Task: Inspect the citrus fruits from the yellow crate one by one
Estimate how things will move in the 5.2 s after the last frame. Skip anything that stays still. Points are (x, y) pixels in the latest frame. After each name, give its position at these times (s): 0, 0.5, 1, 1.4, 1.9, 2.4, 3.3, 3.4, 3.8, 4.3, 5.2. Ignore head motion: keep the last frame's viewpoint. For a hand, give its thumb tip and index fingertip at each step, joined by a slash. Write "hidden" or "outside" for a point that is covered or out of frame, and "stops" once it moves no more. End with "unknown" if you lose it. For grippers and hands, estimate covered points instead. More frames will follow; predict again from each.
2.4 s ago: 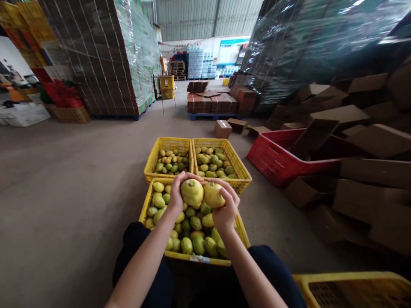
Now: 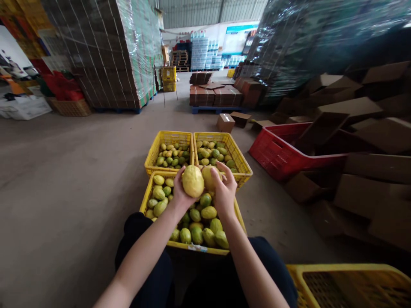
smooth yellow citrus fruit: (211, 178) (194, 175) (179, 172) (183, 177) (182, 180) (183, 174) (191, 178) (191, 178) (188, 176) (192, 177) (185, 165)
large bumpy yellow-green citrus fruit: (193, 181) (192, 182) (194, 187) (207, 179) (207, 185) (205, 176) (212, 178) (213, 179) (210, 177) (212, 177) (212, 172)
left hand: (185, 167)/(197, 166) (184, 165)/(195, 172) (170, 160)/(181, 163) (177, 160)/(185, 165) (176, 163)/(184, 166) (174, 163)/(181, 159) unknown
right hand: (213, 168)/(213, 163) (181, 190)/(190, 169) (182, 196)/(192, 172) (190, 188)/(206, 166) (190, 190)/(202, 171) (211, 171)/(210, 164) (212, 169)/(212, 168) (216, 168)/(213, 169) (216, 163)/(207, 164) (217, 166)/(213, 170) (221, 167)/(210, 162)

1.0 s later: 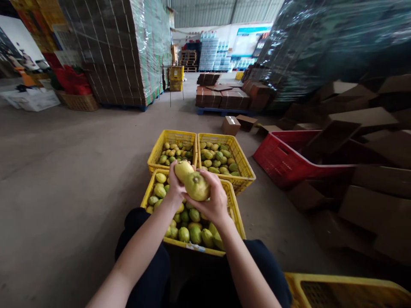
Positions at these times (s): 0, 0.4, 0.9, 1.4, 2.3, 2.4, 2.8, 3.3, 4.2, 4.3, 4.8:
smooth yellow citrus fruit: (184, 171) (187, 175) (187, 178) (188, 173) (194, 177) (195, 178) (192, 175) (196, 176) (190, 164) (192, 162) (186, 171)
large bumpy yellow-green citrus fruit: (197, 187) (211, 179) (211, 185) (209, 177) (216, 179) (217, 180) (215, 178) (216, 179) (216, 173) (220, 172) (216, 176)
right hand: (186, 194)/(197, 171) (194, 187)/(211, 166) (194, 189)/(207, 170) (216, 172)/(215, 165) (217, 169)/(217, 169) (221, 169)/(218, 169) (222, 164)/(212, 164) (221, 168)/(217, 171) (226, 168)/(216, 163) (231, 165)/(220, 163) (230, 168)/(220, 162)

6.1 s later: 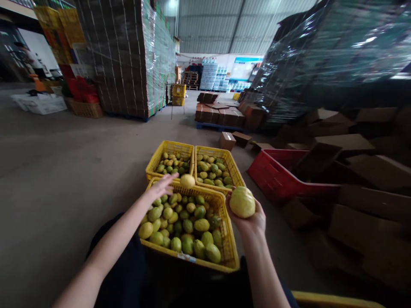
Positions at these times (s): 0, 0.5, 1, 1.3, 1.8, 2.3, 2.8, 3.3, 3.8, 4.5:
large bumpy yellow-green citrus fruit: (242, 202) (198, 219) (214, 182) (222, 174) stops
bumpy green citrus fruit: hidden hidden hidden hidden hidden (173, 194) (155, 182) (141, 179) (160, 171) (187, 184)
left hand: (181, 183)/(181, 186) (175, 197)/(175, 188) (174, 209)/(169, 198) (162, 200)/(158, 193) (163, 215)/(161, 207) (175, 195)/(172, 189) (151, 172)/(157, 171) (132, 173)/(138, 171) (152, 166)/(160, 164) (180, 173)/(189, 172)
right hand: (248, 197)/(242, 187) (197, 208)/(191, 210) (221, 188)/(215, 187) (214, 195)/(206, 193) (204, 250)/(203, 240) (203, 233)/(202, 222) (183, 229)/(182, 221) (164, 219)/(163, 209) unknown

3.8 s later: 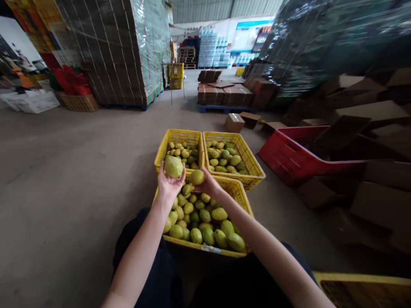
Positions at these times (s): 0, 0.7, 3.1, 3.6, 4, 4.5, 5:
bumpy green citrus fruit: (173, 167) (209, 180) (196, 178) (200, 178) (205, 182) (221, 178) (218, 181)
small yellow-green citrus fruit: hidden (229, 184) (215, 184) (219, 176) (206, 173) (191, 170) (197, 177)
left hand: (164, 162)/(172, 159) (200, 168)/(211, 166) (190, 170)/(191, 169) (190, 167)/(199, 165) (199, 168)/(207, 163) (181, 158)/(191, 157) (188, 163)/(200, 161)

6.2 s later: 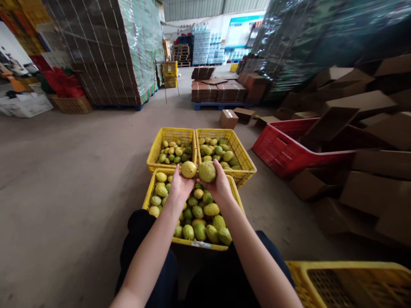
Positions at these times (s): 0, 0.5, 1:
left hand: (180, 163)/(189, 158) (179, 163)/(187, 158) (176, 163)/(180, 157)

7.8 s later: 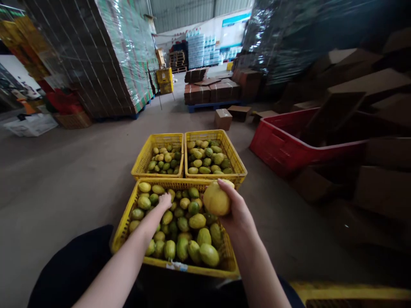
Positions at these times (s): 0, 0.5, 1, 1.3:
large yellow citrus fruit: (218, 198) (200, 196) (182, 196) (169, 190)
small green citrus fruit: hidden (170, 176) (162, 192) (158, 187)
left hand: (177, 190)/(174, 194) (168, 181)/(164, 175) (153, 177)/(163, 180) (147, 177)/(159, 179)
right hand: (215, 178)/(215, 182) (194, 180)/(196, 183) (197, 180)/(186, 181) (181, 180)/(173, 179)

